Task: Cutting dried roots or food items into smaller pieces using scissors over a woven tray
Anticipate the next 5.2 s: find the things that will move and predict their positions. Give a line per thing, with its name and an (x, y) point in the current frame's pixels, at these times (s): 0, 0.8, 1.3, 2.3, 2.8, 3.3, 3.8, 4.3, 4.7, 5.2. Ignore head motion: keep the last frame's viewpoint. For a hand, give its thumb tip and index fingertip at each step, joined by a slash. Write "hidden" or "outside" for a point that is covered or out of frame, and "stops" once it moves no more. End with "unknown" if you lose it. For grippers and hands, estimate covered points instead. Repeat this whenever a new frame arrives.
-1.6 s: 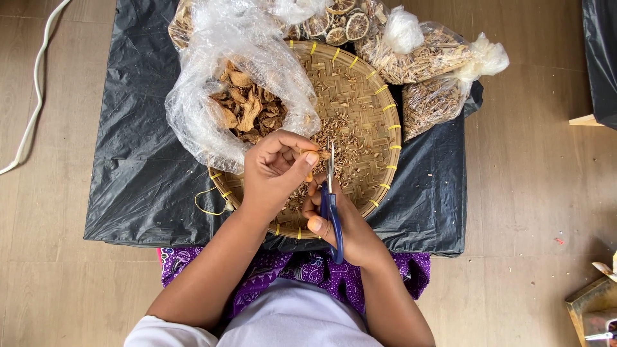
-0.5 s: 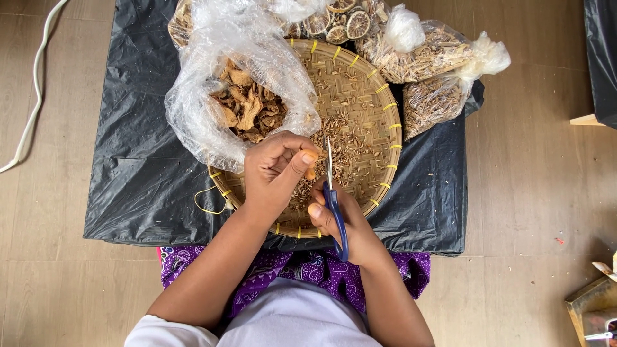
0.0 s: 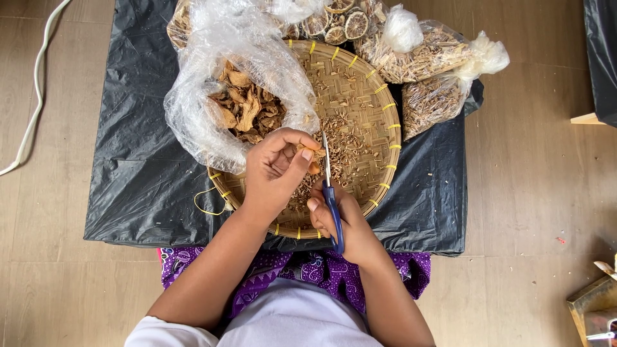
left hand: (308, 149)/(314, 147) (317, 161)/(311, 155) (318, 160)/(312, 155) (322, 161)/(319, 156) (317, 154)/(312, 148) (322, 162)/(318, 155) (319, 157)/(316, 151) (317, 151)/(316, 146) (323, 161)/(320, 151) (314, 153)/(311, 148)
right hand: (312, 198)/(314, 204) (303, 214)/(305, 196) (309, 198)/(313, 197) (314, 196)/(315, 197) (307, 201)/(307, 194) (309, 202)/(310, 197) (310, 200)/(307, 196) (304, 208)/(306, 195) (310, 199)/(309, 197) (304, 210)/(306, 201)

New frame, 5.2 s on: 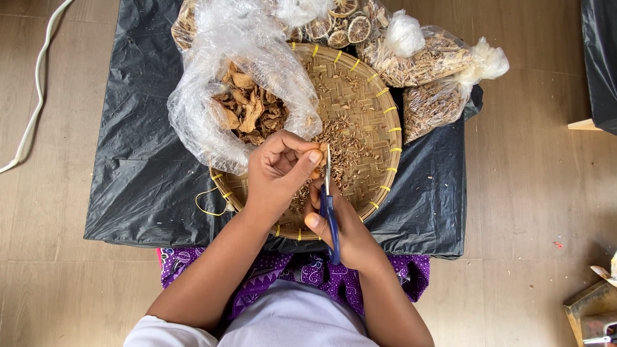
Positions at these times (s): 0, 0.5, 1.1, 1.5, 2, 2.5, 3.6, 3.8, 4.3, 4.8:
small dried root slice: (322, 150) (323, 150) (326, 151) (332, 158) (330, 155) (321, 148) stops
left hand: (317, 154)/(314, 149) (319, 156)/(315, 150) (321, 158)/(317, 152) (327, 164)/(322, 159) (324, 160)/(321, 156) (323, 155)/(312, 143) (324, 156)/(317, 147) (322, 153)/(316, 146) (322, 161)/(316, 153) (326, 157)/(318, 151)
right hand: (307, 211)/(308, 201) (310, 200)/(314, 205) (313, 199)/(313, 197) (314, 202)/(314, 200) (314, 195)/(314, 195) (303, 211)/(310, 201) (309, 198)/(313, 202) (313, 197)/(315, 201) (304, 222)/(303, 201) (312, 203)/(312, 207)

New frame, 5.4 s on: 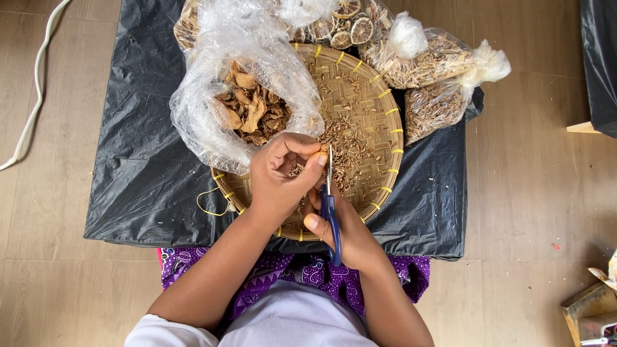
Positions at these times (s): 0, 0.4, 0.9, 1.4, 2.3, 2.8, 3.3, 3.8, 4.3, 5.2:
right hand: (304, 210)/(306, 202) (310, 198)/(312, 206) (305, 212)/(308, 200) (307, 196)/(315, 206) (308, 201)/(310, 195) (305, 198)/(310, 197) (308, 199)/(310, 195) (311, 204)/(314, 201) (306, 213)/(303, 197) (306, 205)/(305, 197)

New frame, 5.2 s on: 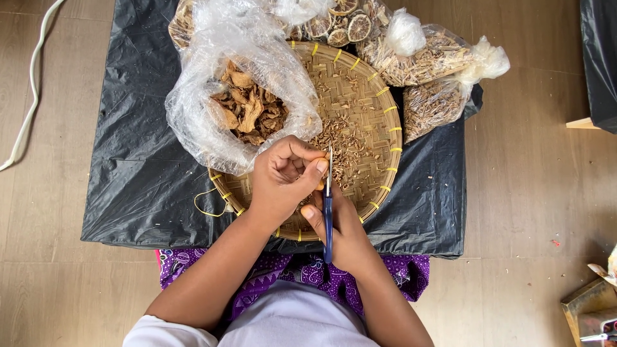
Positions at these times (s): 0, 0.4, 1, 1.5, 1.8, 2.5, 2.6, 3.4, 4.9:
right hand: (307, 205)/(307, 197) (311, 198)/(310, 199) (304, 219)/(307, 206) (308, 205)/(305, 203) (309, 214)/(304, 205) (310, 203)/(305, 189) (310, 206)/(305, 193) (308, 194)/(305, 194) (313, 199)/(317, 204)

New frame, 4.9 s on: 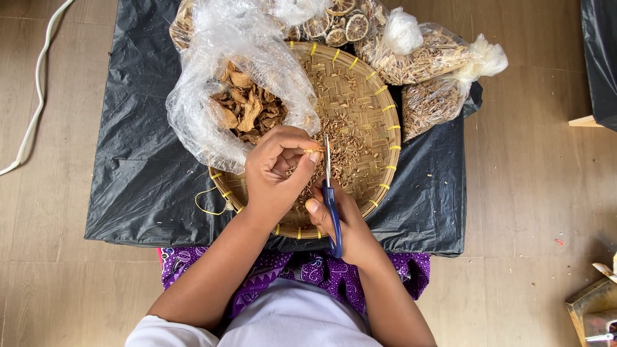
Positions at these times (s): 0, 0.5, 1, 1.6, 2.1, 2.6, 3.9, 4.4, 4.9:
right hand: (311, 198)/(314, 204) (313, 206)/(311, 202) (314, 200)/(314, 202) (315, 216)/(306, 200) (315, 216)/(303, 185) (318, 222)/(306, 197) (314, 203)/(312, 201) (310, 208)/(306, 202) (308, 208)/(306, 195)

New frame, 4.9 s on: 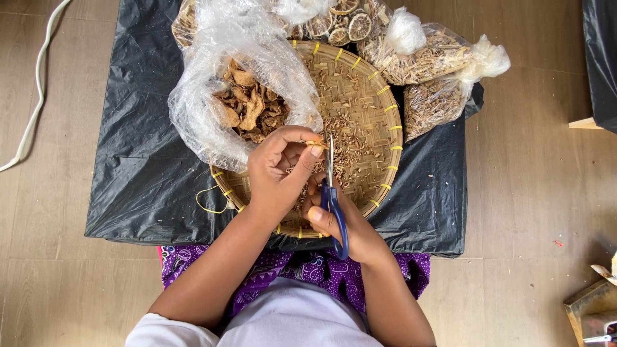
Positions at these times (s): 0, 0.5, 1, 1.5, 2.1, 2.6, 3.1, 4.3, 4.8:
left hand: (317, 146)/(317, 137) (324, 156)/(316, 145) (320, 149)/(320, 139) (318, 153)/(316, 142) (317, 147)/(316, 140) (311, 147)/(304, 146) (316, 150)/(310, 151) (316, 154)/(311, 152) (311, 142)/(307, 142)
right hand: (311, 207)/(308, 193) (306, 208)/(308, 190) (320, 200)/(320, 204) (308, 209)/(309, 198) (310, 195)/(314, 202) (299, 208)/(305, 195) (298, 207)/(303, 193) (306, 197)/(311, 196) (305, 200)/(308, 198)

